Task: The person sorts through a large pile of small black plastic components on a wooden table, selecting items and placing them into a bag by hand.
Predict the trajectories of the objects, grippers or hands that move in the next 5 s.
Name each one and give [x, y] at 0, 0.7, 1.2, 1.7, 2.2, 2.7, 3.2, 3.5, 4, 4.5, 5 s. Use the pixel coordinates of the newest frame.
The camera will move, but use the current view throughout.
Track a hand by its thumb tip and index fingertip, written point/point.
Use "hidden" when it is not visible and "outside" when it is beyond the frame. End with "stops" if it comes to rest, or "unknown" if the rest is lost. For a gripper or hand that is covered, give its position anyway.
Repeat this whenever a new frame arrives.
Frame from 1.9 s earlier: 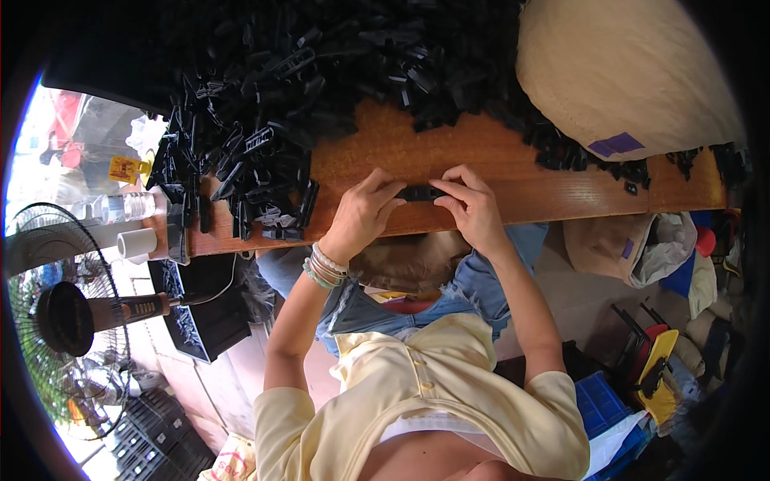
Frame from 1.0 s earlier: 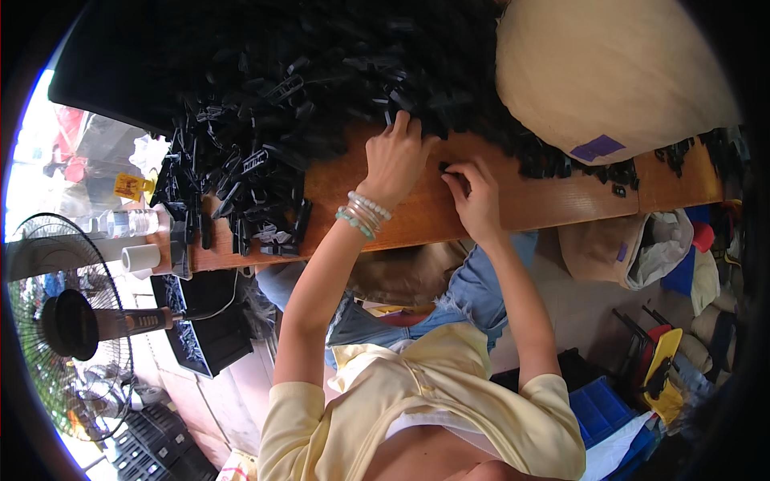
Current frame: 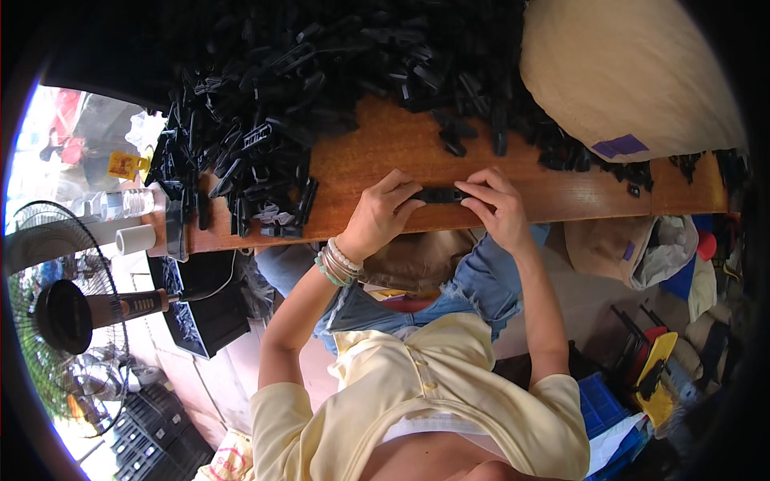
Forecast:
long black plastic clip body: hidden hidden [417, 153] [429, 188] [436, 194] hidden hidden hidden hidden hidden hidden
small black plastic insert: [452, 143] [453, 153] [476, 179] [464, 194] [452, 195] hidden hidden hidden hidden hidden hidden
long black plastic clip body: hidden hidden hidden hidden hidden hidden [426, 156] [428, 162] [404, 270] hidden hidden
small black plastic insert: hidden hidden [466, 149] [466, 149] [466, 149] [465, 154] [457, 161] [443, 163] hidden hidden hidden
left hand: [419, 203]/[419, 187] [442, 134]/[447, 119] [402, 166]/[414, 145] [423, 195]/[424, 177] [428, 205]/[427, 188] [421, 137]/[426, 120] [413, 164]/[412, 146] [417, 167]/[418, 151] [476, 152]/[478, 127] [462, 157]/[461, 128] [528, 84]/[525, 94]
right hand: [463, 202]/[459, 185] [455, 163]/[460, 151] [477, 185]/[483, 167] [465, 206]/[467, 186] [455, 205]/[451, 186] [449, 163]/[459, 139] [454, 169]/[457, 153] [443, 168]/[444, 151] [521, 147]/[519, 122] [479, 168]/[476, 142] [551, 159]/[594, 150]

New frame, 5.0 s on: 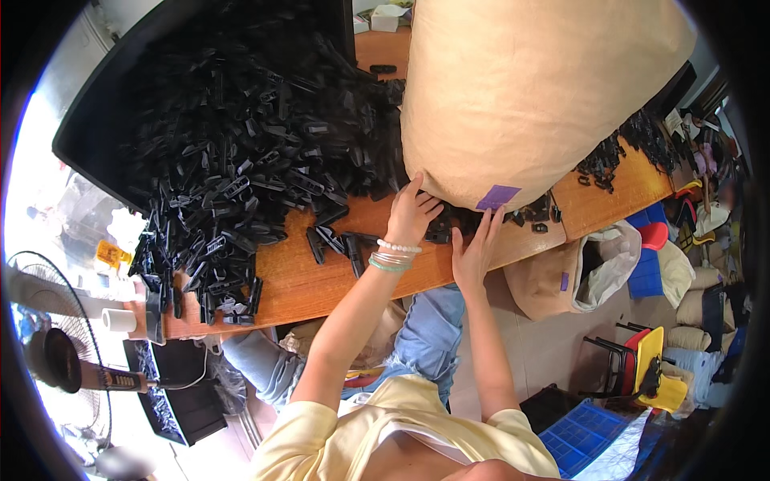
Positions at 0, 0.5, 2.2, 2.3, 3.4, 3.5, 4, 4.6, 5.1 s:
large tan paper sack with purple tape: [529, 90] [529, 90] [538, 93] [540, 101] [521, 113] [521, 113] [521, 113] [541, 60] [519, 75]
left hand: [417, 173]/[424, 181] [431, 180]/[421, 182] outside outside [483, 280]/[507, 251] [475, 267]/[487, 238] [435, 249]/[429, 224] [447, 109]/[395, 57] [435, 36]/[392, 15]
right hand: [454, 229]/[490, 207] [452, 219]/[481, 206] [499, 230]/[497, 220] [500, 222]/[492, 214] [519, 227]/[527, 217] [519, 228]/[523, 219] [495, 218]/[517, 211] [668, 85]/[656, 73] [644, 6]/[641, 11]

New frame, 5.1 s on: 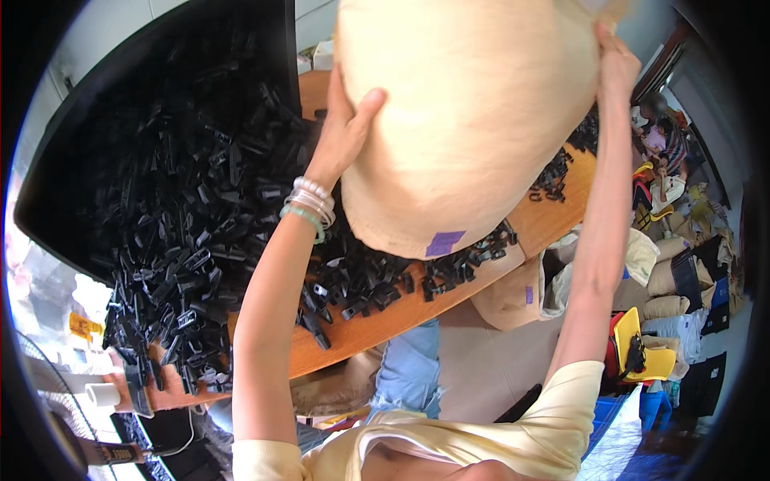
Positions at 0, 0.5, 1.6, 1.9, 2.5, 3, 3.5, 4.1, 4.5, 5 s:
large tan paper sack with purple tape: [469, 120] [464, 129] [490, 127] [480, 138] [480, 143] stops
long black plastic clip body: [315, 331] [315, 331] [315, 331] [315, 331] [315, 331] [315, 331] [315, 331] [292, 339] [289, 364] [290, 368]
small black plastic insert: hidden hidden hidden hidden hidden hidden hidden hidden [337, 338] [320, 366]
left hand: [383, 88]/[337, 63] [323, 74]/[340, 79] [376, 244]/[373, 234] [439, 288]/[443, 265] [449, 318]/[455, 293] [443, 310]/[448, 289] [412, 334]/[412, 310] [307, 351]/[295, 350] [296, 372]/[289, 362] [301, 377]/[297, 363]
right hand: [595, 21]/[591, 25] [613, 25]/[604, 23] [611, 59]/[611, 78] [603, 56]/[608, 76] [612, 66]/[607, 68] [494, 258]/[491, 252] [444, 271]/[451, 256] [340, 334]/[327, 320] [333, 348]/[331, 333] [328, 371]/[318, 357]

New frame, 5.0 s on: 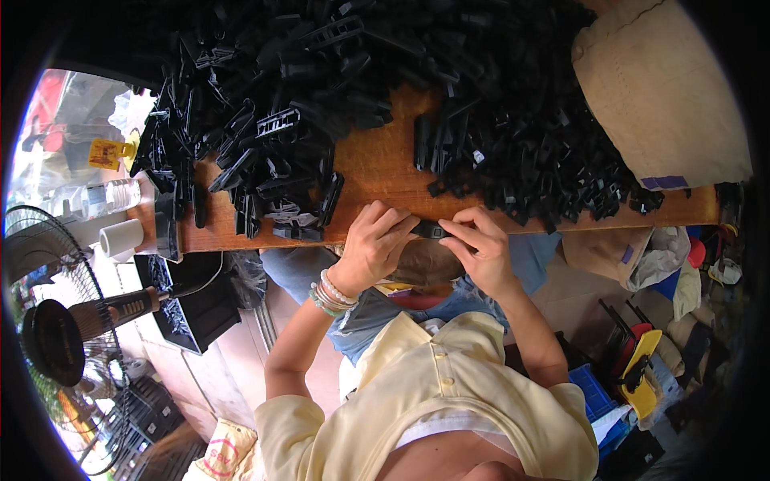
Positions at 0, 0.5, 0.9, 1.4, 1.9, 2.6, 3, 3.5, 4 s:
long black plastic clip body: [422, 142] [420, 135] [402, 199] [413, 219] [400, 202] [424, 217] [422, 220] [390, 253] hidden
small black plastic insert: hidden hidden [449, 188] [458, 222] [453, 219] [453, 222] [437, 221] hidden hidden
small black plastic insert: hidden hidden hidden hidden hidden hidden hidden [475, 179] [441, 195]
left hand: [408, 237]/[413, 218] [424, 152]/[411, 143] [390, 206]/[382, 209] [396, 227]/[389, 211] [391, 217]/[400, 195] [407, 226]/[414, 206] [409, 228]/[416, 210] [315, 246]/[299, 229] [389, 228]/[385, 209]
right hand: [447, 239]/[446, 220] [469, 201]/[464, 184] [447, 201]/[444, 186] [458, 228]/[451, 210] [453, 229]/[457, 207] [452, 232]/[454, 211] [439, 229]/[436, 209] [479, 194]/[471, 176] [444, 207]/[436, 191]

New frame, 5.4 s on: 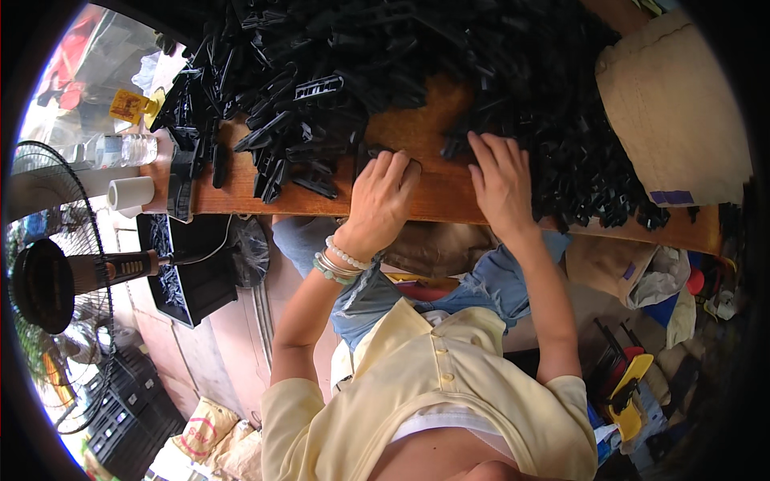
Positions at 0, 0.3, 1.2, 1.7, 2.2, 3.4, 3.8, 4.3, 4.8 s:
long black plastic clip body: hidden [406, 175] [429, 185] [427, 206] [426, 207] hidden hidden hidden hidden
small black plastic insert: hidden [470, 173] [486, 192] [456, 206] [446, 207] hidden hidden hidden hidden
long black plastic clip body: [361, 161] [361, 161] [361, 161] [361, 161] [361, 161] [420, 195] [427, 206] [428, 206] hidden
small black plastic insert: hidden hidden hidden hidden hidden [468, 192] [452, 211] [440, 206] hidden
long black plastic clip body: [315, 185] [315, 185] [315, 185] [315, 185] [315, 185] [315, 185] [315, 185] [315, 185] [370, 188]
left hand: [400, 189]/[412, 166] [417, 210]/[423, 191] [421, 195]/[422, 177] [413, 216]/[416, 197] [409, 215]/[414, 197] [420, 206]/[405, 183] [411, 217]/[420, 195] [416, 220]/[424, 192] [370, 200]/[370, 187]
right hand: [477, 166]/[472, 136] [468, 182]/[470, 157] [484, 199]/[475, 178] [452, 215]/[455, 192] [446, 218]/[445, 197] [465, 203]/[471, 183] [456, 220]/[456, 200] [444, 217]/[441, 196] [485, 154]/[494, 139]

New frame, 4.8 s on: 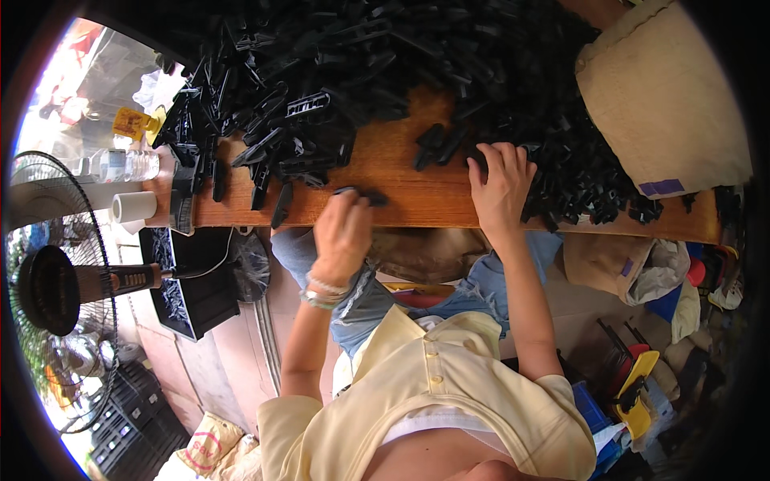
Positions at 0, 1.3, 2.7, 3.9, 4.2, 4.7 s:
left hand: [364, 209]/[363, 197] [402, 236]/[386, 219] [332, 344]/[329, 349] [377, 347]/[381, 342] stops
right hand: [472, 161]/[480, 146] [426, 261]/[423, 249] [392, 295]/[392, 308] [424, 282]/[438, 284] stops

